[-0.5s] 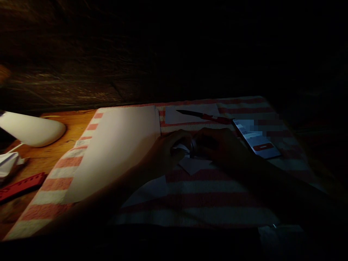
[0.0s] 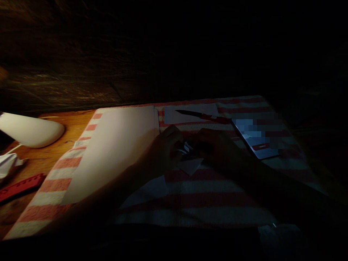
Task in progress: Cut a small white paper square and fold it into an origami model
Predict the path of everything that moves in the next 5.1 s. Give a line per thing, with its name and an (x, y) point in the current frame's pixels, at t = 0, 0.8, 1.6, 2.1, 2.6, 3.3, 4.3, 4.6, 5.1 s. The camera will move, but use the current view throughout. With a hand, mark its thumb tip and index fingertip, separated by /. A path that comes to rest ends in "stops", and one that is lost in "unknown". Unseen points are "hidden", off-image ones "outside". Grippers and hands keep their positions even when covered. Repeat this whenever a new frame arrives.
left hand: (176, 151)/(182, 147) (182, 148)/(186, 147) (184, 154)/(187, 147) (185, 149)/(184, 149) (186, 144)/(187, 147) (184, 153)/(189, 143) (183, 149)/(187, 144) (182, 150)/(187, 146) (182, 152)/(192, 146)
right hand: (194, 151)/(190, 147) (200, 149)/(196, 154) (198, 157)/(193, 153) (197, 156)/(194, 151) (197, 157)/(194, 151) (197, 158)/(191, 149) (196, 157)/(191, 152) stops

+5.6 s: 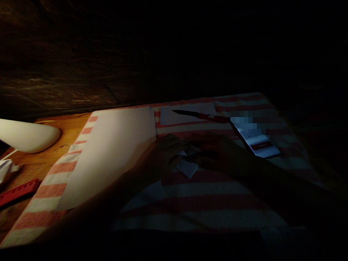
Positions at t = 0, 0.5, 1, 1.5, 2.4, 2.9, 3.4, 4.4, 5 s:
small folded white paper: (188, 162) (188, 163) (188, 163) (188, 163) (186, 160) (187, 152) (185, 153) (184, 167) (184, 166)
left hand: (181, 154)/(189, 149) (185, 157)/(186, 151) (180, 162)/(185, 156) (180, 161)/(179, 158) (181, 160)/(178, 159) (189, 150)/(185, 151) (188, 149)/(182, 152) (197, 171)/(183, 166) (186, 141)/(175, 161)
right hand: (194, 161)/(193, 161) (196, 159)/(192, 156) (197, 156)/(193, 160) (196, 156)/(192, 159) (192, 160)/(191, 149) (190, 157)/(194, 153) (188, 160)/(188, 160) (183, 177)/(199, 178) (183, 167)/(197, 175)

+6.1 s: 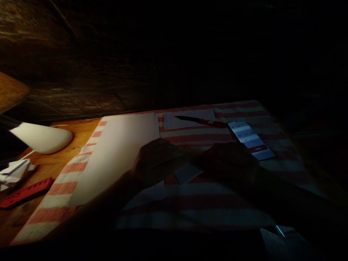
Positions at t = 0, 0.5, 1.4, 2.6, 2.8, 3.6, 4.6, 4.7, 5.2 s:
small folded white paper: (187, 171) (184, 179) (190, 161) (193, 152) (190, 147) (195, 165) (199, 173) stops
left hand: (180, 164)/(188, 164) (185, 172)/(186, 172) (193, 163)/(185, 162) (192, 157)/(183, 166) (186, 148)/(178, 160) (187, 164)/(190, 152) (193, 173)/(195, 175) stops
right hand: (207, 167)/(196, 165) (200, 172)/(193, 173) (199, 159)/(205, 161) (196, 147)/(202, 153) (201, 139)/(208, 151) (202, 164)/(207, 170) (204, 158)/(206, 161) (200, 155)/(201, 158) (201, 162)/(199, 163)

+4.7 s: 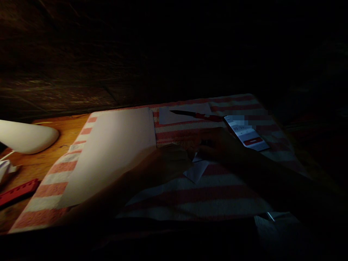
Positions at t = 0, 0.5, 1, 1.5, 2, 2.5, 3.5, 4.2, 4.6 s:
left hand: (189, 168)/(192, 168) (187, 169)/(192, 167) (188, 166)/(191, 169) (188, 167)/(191, 169) (188, 167)/(191, 167) (188, 167)/(190, 169) (186, 167)/(196, 162) (187, 167)/(194, 166) (187, 166)/(194, 167)
right hand: (197, 149)/(198, 152) (197, 156)/(196, 157) (193, 151)/(196, 151) (191, 150)/(197, 152) (192, 149)/(197, 150) (193, 147)/(195, 148) (190, 147)/(190, 147) (192, 146)/(191, 146) (195, 153)/(196, 151)

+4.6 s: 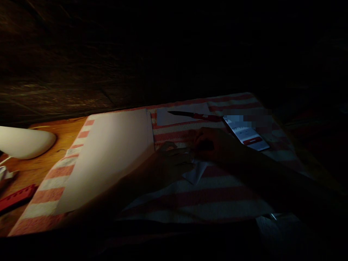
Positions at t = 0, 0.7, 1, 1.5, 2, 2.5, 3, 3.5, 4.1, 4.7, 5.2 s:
right hand: (195, 155)/(195, 152) (191, 155)/(196, 153) (192, 153)/(196, 154) (192, 155)/(195, 153) (191, 153)/(196, 153) (194, 154)/(197, 151) (193, 152)/(196, 150) (195, 151)/(196, 150) (193, 154)/(196, 147) (195, 152)/(195, 148) (198, 163)/(191, 160)

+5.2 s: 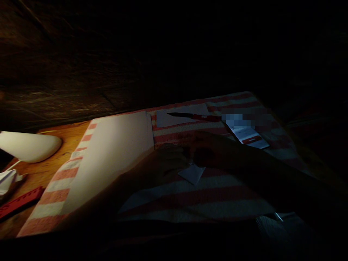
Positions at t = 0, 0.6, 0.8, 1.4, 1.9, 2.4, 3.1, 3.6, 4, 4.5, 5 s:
small folded white paper: (192, 172) (182, 172) (182, 173) (182, 173) (182, 174) (181, 174) (180, 173) (180, 169) (180, 166) (179, 169) (178, 172)
left hand: (181, 169)/(191, 167) (173, 169)/(181, 164) (174, 170)/(184, 165) (171, 167)/(182, 166) (172, 163)/(181, 164) (174, 163)/(182, 166) (180, 159)/(182, 162) (179, 163)/(178, 163) (176, 163)/(176, 161) (176, 161)/(177, 160) (176, 158)/(183, 149)
right hand: (198, 163)/(190, 161) (195, 165)/(182, 163) (198, 167)/(187, 167) (199, 171)/(188, 174) (196, 173)/(186, 171) (194, 174)/(187, 170) (193, 174)/(190, 175) (198, 180)/(187, 181) (195, 180)/(184, 179) (195, 179)/(186, 179) (193, 174)/(190, 174)

